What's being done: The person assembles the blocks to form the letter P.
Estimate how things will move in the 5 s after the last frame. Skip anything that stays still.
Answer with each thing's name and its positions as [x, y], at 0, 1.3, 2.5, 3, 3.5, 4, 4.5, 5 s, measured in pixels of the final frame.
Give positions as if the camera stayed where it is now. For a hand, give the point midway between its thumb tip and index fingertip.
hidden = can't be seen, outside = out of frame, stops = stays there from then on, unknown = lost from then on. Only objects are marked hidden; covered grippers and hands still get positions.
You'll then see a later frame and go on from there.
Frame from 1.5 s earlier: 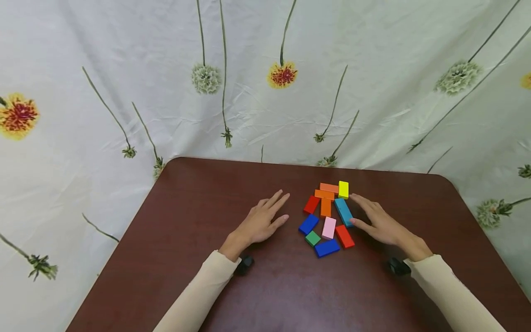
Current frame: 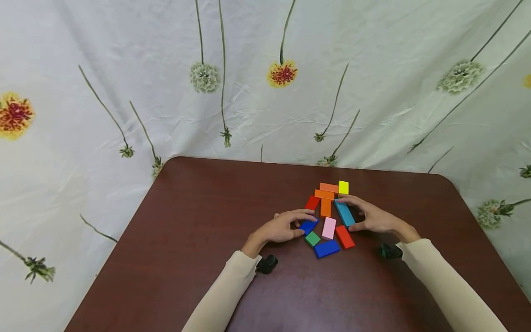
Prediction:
dark blue block: [309, 225] [308, 226] [274, 210] [264, 205] stops
left hand: [300, 226] [301, 229] [267, 212] [257, 208] [257, 207] [254, 204] stops

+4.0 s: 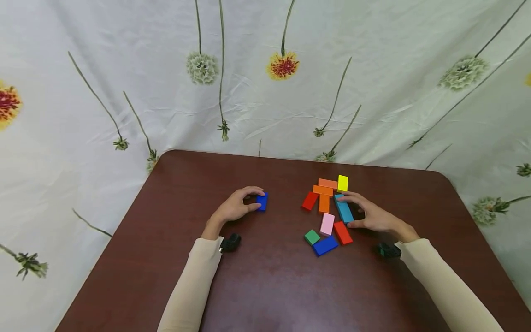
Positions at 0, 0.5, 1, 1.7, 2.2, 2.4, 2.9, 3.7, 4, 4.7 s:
light blue block: [344, 209] [346, 209] [348, 207] [328, 205] [299, 213] [292, 215] [274, 222] [261, 226] stops
right hand: [331, 212] [332, 213] [335, 209] [315, 208] [287, 218] [279, 220] [261, 226] [249, 230] stops

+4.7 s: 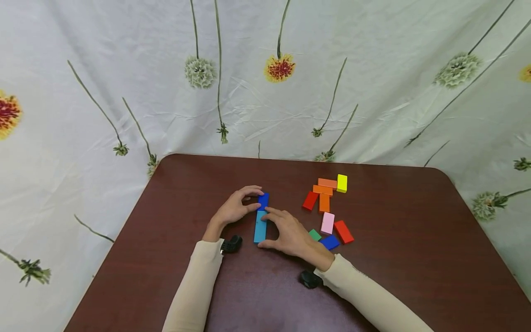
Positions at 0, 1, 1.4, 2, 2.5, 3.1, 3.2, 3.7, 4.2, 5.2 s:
red block: [344, 231] [344, 231] [344, 231] [343, 233] [344, 233] [335, 227] [330, 229] [294, 244] [267, 260] [259, 261]
left hand: [252, 200] [255, 211] stops
right hand: [249, 230] [310, 215] [329, 225] [331, 234] [332, 235] [323, 230] [318, 231] [280, 246] [254, 262] [247, 264]

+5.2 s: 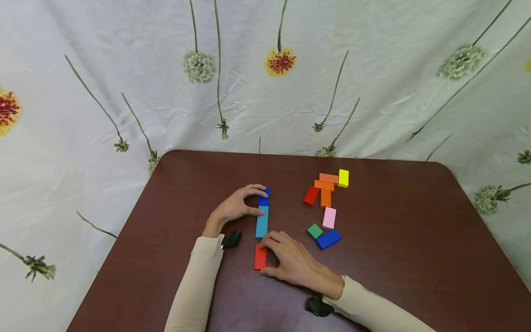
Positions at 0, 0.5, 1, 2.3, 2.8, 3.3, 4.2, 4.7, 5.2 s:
right hand: [249, 260] [248, 257] [248, 255] [299, 216] [314, 204] [312, 201] [314, 202] [314, 202] [309, 206]

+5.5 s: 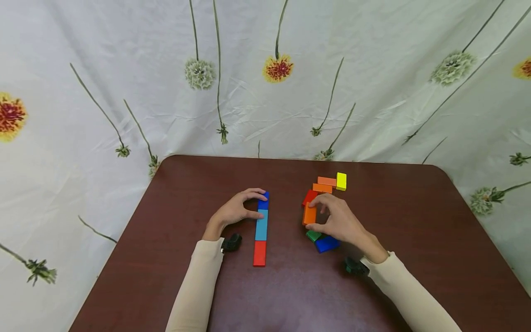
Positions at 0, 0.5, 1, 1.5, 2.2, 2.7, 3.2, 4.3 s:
orange block: [309, 215] [291, 239] [274, 261] [261, 278] stops
right hand: [298, 217] [279, 243] [262, 265] [249, 280] [246, 282] [248, 276] [275, 235] [298, 198]

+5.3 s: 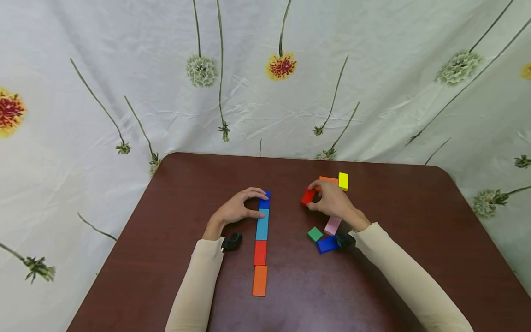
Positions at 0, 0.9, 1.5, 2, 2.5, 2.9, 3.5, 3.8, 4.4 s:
dark red block: [308, 196] [275, 179] [266, 183] stops
right hand: [297, 197] [265, 181] [255, 182] [257, 181] [261, 180] [262, 198] [262, 253] [261, 266] [260, 274]

